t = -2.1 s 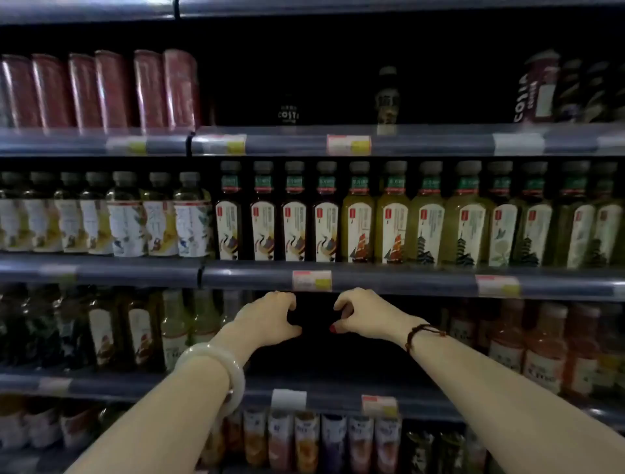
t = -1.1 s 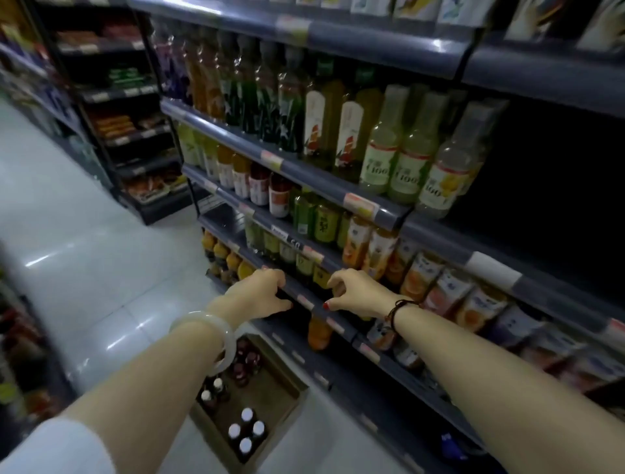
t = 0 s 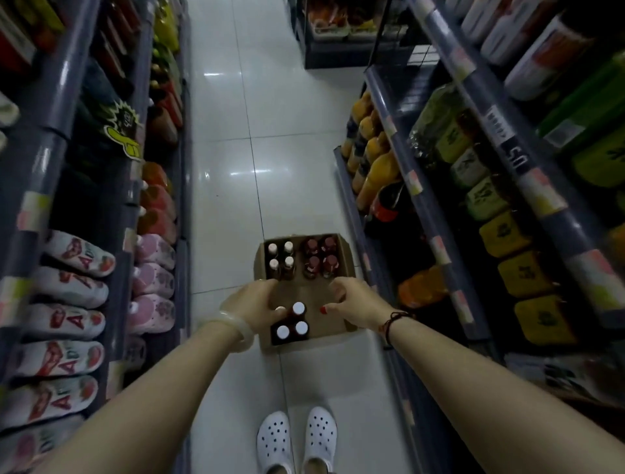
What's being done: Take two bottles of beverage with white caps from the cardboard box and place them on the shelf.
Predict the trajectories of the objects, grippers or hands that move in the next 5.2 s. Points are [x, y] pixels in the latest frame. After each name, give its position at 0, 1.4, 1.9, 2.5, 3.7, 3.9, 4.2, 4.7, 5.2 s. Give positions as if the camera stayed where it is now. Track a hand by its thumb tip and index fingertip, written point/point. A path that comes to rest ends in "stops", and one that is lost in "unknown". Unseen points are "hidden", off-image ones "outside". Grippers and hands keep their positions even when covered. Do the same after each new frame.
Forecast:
white-capped amber tea bottle: [280, 315] [281, 313] [281, 311] [284, 305] [374, 192] [442, 148] [602, 99] hidden hidden
white-capped amber tea bottle: [298, 312] [298, 310] [298, 308] [309, 303] [447, 199] [530, 168] outside hidden hidden
left hand: [289, 307]/[282, 295] [286, 317]/[282, 302] [285, 312]/[282, 301] [290, 300]/[286, 289] [431, 147]/[413, 134] [548, 73]/[512, 72] outside unknown
right hand: [323, 304]/[327, 291] [297, 315]/[298, 302] [297, 310]/[297, 301] [308, 298]/[310, 288] [468, 146]/[458, 140] [581, 94]/[559, 95] outside unknown

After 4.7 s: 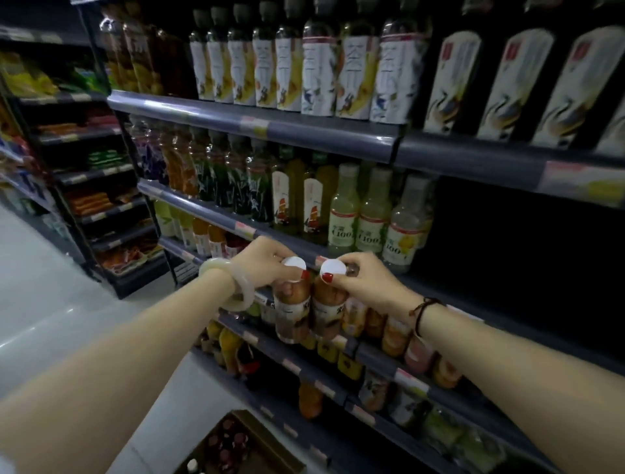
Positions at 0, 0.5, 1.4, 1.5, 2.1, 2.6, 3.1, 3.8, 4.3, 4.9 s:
white-capped amber tea bottle: [292, 302] [386, 272] [508, 269] [507, 271] [502, 265] [504, 257] [502, 256] [496, 257] [487, 251] [485, 244]
white-capped amber tea bottle: [329, 300] [430, 281] [564, 284] [564, 289] [555, 279] [555, 274] [553, 272] [547, 270] [534, 262] [529, 254]
left hand: [301, 271]/[301, 271] [401, 242]/[400, 240] [528, 242]/[529, 235] [528, 242]/[529, 235] [527, 233]/[531, 222] [529, 223]/[532, 220] [531, 222]/[531, 217] [512, 257]/[504, 214] [487, 275]/[476, 248] [484, 269]/[470, 250]
right hand: [324, 273]/[323, 270] [428, 252]/[426, 249] [561, 254]/[558, 243] [559, 252]/[555, 244] [555, 250]/[557, 243] [562, 240]/[561, 233] [559, 236]/[558, 230] [532, 275]/[560, 239] [512, 281]/[529, 260] [511, 274]/[515, 266]

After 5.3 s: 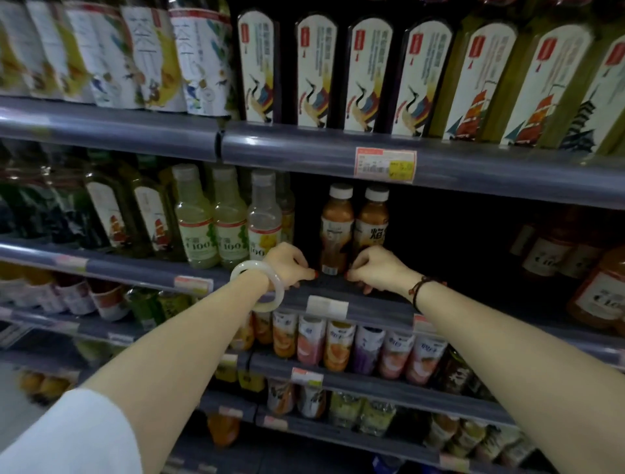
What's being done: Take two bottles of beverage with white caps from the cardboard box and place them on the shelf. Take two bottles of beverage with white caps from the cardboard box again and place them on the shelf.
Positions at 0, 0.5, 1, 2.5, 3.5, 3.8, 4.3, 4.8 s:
left hand: [314, 272]/[308, 271] [171, 361]/[166, 362] outside outside outside outside outside outside
right hand: [345, 274]/[351, 278] [214, 347]/[219, 346] [66, 469]/[76, 453] outside outside outside outside outside

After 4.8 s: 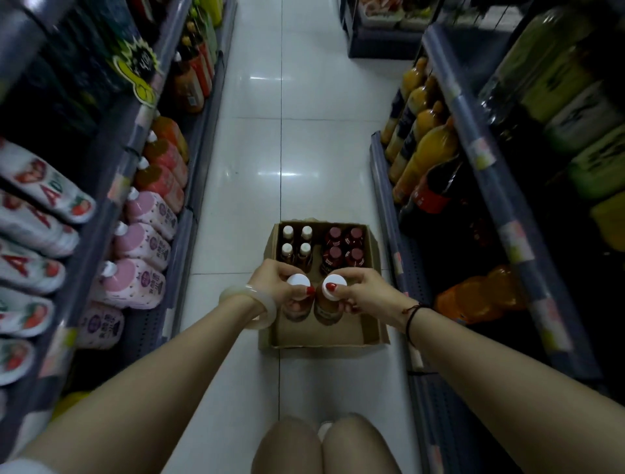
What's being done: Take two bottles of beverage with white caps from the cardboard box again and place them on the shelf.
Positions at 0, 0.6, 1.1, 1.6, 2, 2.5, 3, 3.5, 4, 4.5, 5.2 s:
left hand: [309, 289]/[309, 281] outside unknown
right hand: [330, 289]/[323, 281] outside/[489, 6] unknown

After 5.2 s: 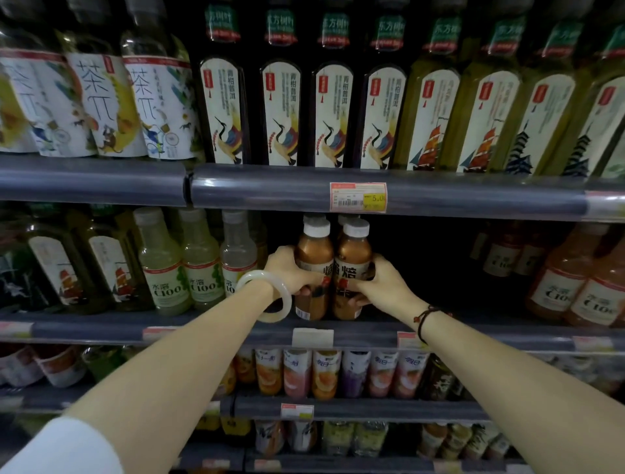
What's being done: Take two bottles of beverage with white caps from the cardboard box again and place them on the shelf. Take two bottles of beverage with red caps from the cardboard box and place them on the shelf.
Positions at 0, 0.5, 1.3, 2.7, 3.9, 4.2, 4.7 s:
left hand: [324, 277]/[315, 265] [320, 274]/[311, 270] [306, 293]/[298, 290] outside outside outside outside
right hand: [342, 284]/[350, 264] [336, 281]/[348, 263] [344, 294]/[350, 301] outside outside outside outside

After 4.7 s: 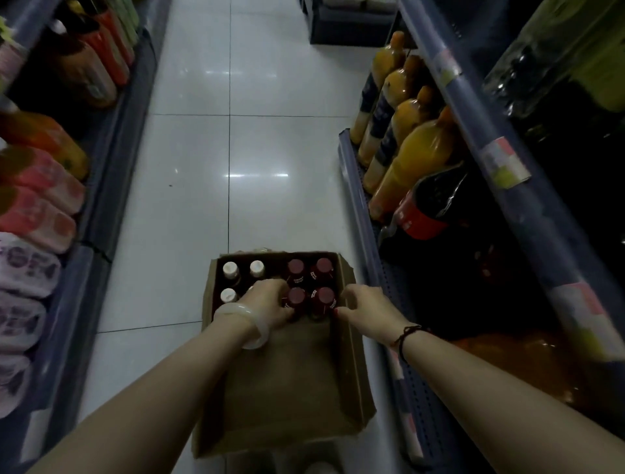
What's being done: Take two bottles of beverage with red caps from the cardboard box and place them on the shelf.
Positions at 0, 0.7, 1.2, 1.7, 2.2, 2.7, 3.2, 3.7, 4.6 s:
red-capped Costa coffee bottle: [296, 302] [296, 300] [295, 301] [295, 300] [311, 205] hidden hidden hidden hidden
red-capped Costa coffee bottle: [323, 302] [322, 301] [320, 301] [328, 301] [405, 222] hidden hidden hidden hidden
left hand: [293, 306]/[289, 303] [302, 305]/[296, 283] [301, 305]/[297, 288] [302, 302]/[302, 286] [353, 188]/[335, 161] unknown
right hand: [333, 307]/[337, 298] [320, 300]/[323, 285] [320, 300]/[316, 290] [327, 298]/[321, 285] [404, 196]/[386, 174] unknown

